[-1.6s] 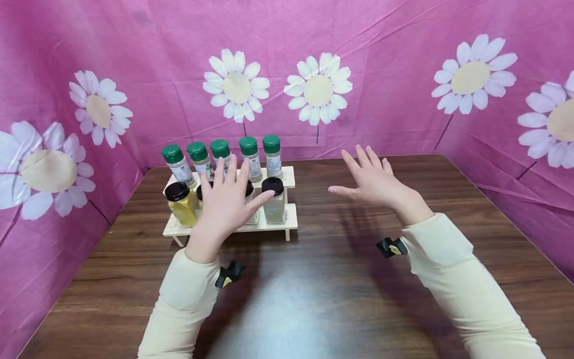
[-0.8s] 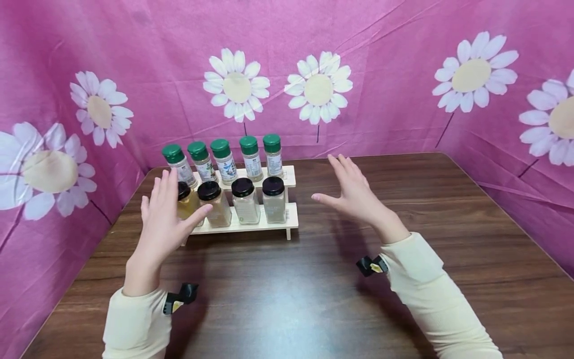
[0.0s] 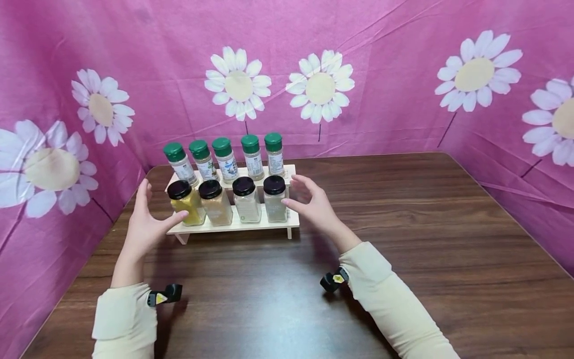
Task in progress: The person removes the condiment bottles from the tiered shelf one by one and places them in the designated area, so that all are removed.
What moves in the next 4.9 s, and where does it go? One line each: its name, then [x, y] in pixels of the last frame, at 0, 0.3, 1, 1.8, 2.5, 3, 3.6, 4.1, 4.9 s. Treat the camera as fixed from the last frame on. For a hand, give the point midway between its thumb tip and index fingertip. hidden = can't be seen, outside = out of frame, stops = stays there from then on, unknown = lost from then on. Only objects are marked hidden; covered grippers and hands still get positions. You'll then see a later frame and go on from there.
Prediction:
black-lidded jar of gray-green spice: [275, 198] [275, 198] [275, 199] [275, 198] [297, 198] [329, 196] [343, 191] [337, 181] [326, 173]
left hand: [167, 195] [166, 205] [182, 214] [186, 219] stops
right hand: [293, 189] [289, 194] [282, 196] [281, 195] [305, 194] [336, 193] [351, 187] [347, 176] [335, 167]

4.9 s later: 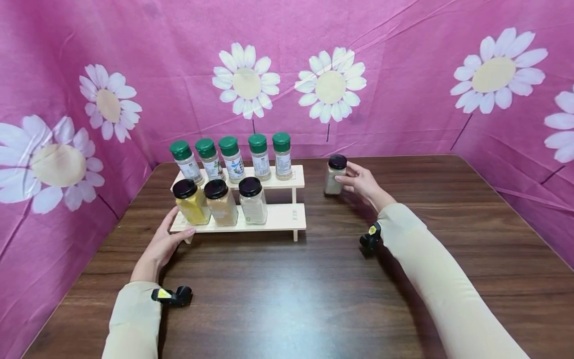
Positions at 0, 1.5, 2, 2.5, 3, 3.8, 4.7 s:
right hand: [344, 168] [342, 169] [351, 172] [354, 177] [354, 181] [317, 182] [299, 181]

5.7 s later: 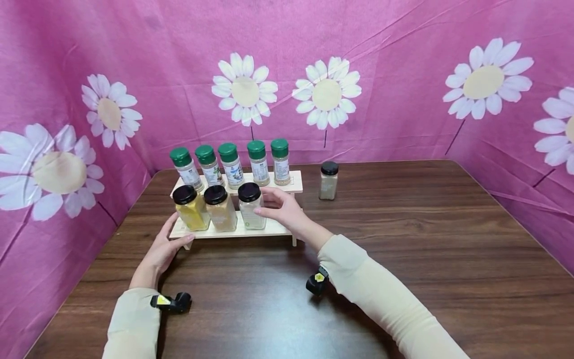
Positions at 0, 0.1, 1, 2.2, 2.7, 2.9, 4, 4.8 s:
black-lidded jar of off-white spice: [252, 205] [252, 205] [253, 207] [280, 207] [306, 208] [319, 208] [358, 196] [360, 187]
right hand: [261, 201] [260, 201] [258, 201] [286, 202] [315, 203] [328, 204] [371, 192] [372, 181]

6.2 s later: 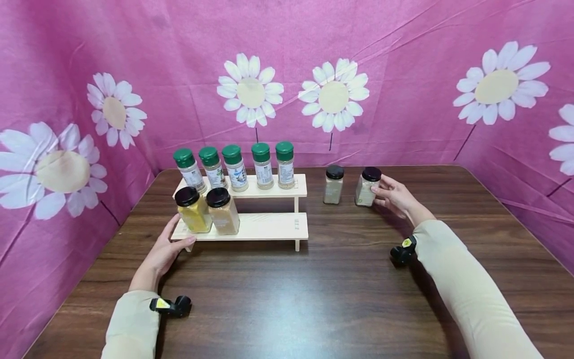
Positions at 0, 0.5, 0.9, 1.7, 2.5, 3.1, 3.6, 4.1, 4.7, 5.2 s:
right hand: [380, 181] [379, 180] [379, 180] [391, 186] [387, 202] [363, 210] [338, 212] [319, 212] [291, 214] [268, 215]

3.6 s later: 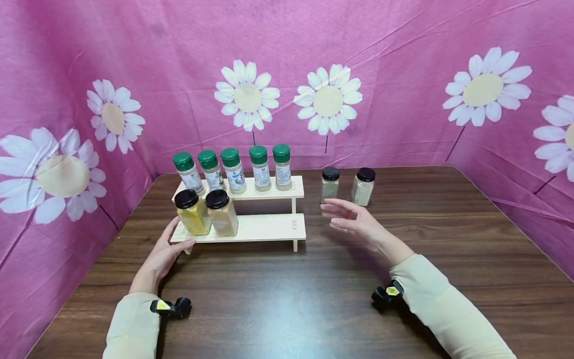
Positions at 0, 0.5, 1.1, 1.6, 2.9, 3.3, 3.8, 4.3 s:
right hand: [334, 212] [316, 212] [289, 214] [267, 215] [229, 212] [224, 210] [224, 209] [233, 209]

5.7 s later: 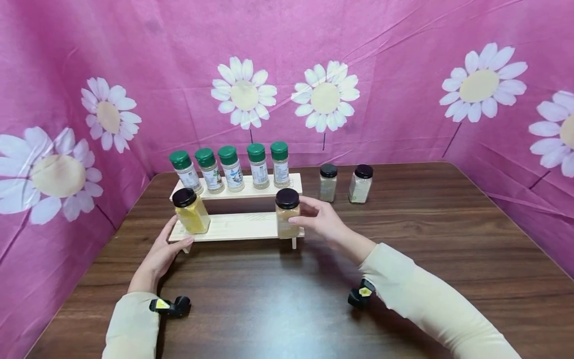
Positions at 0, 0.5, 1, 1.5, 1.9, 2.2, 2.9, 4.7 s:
black-lidded jar of tan spice: [288, 212] [320, 204] [344, 206] [361, 204] [372, 200] [380, 197] [389, 192] [398, 185]
right hand: [295, 210] [329, 203] [354, 203] [373, 203] [384, 197] [394, 195] [404, 190] [413, 181]

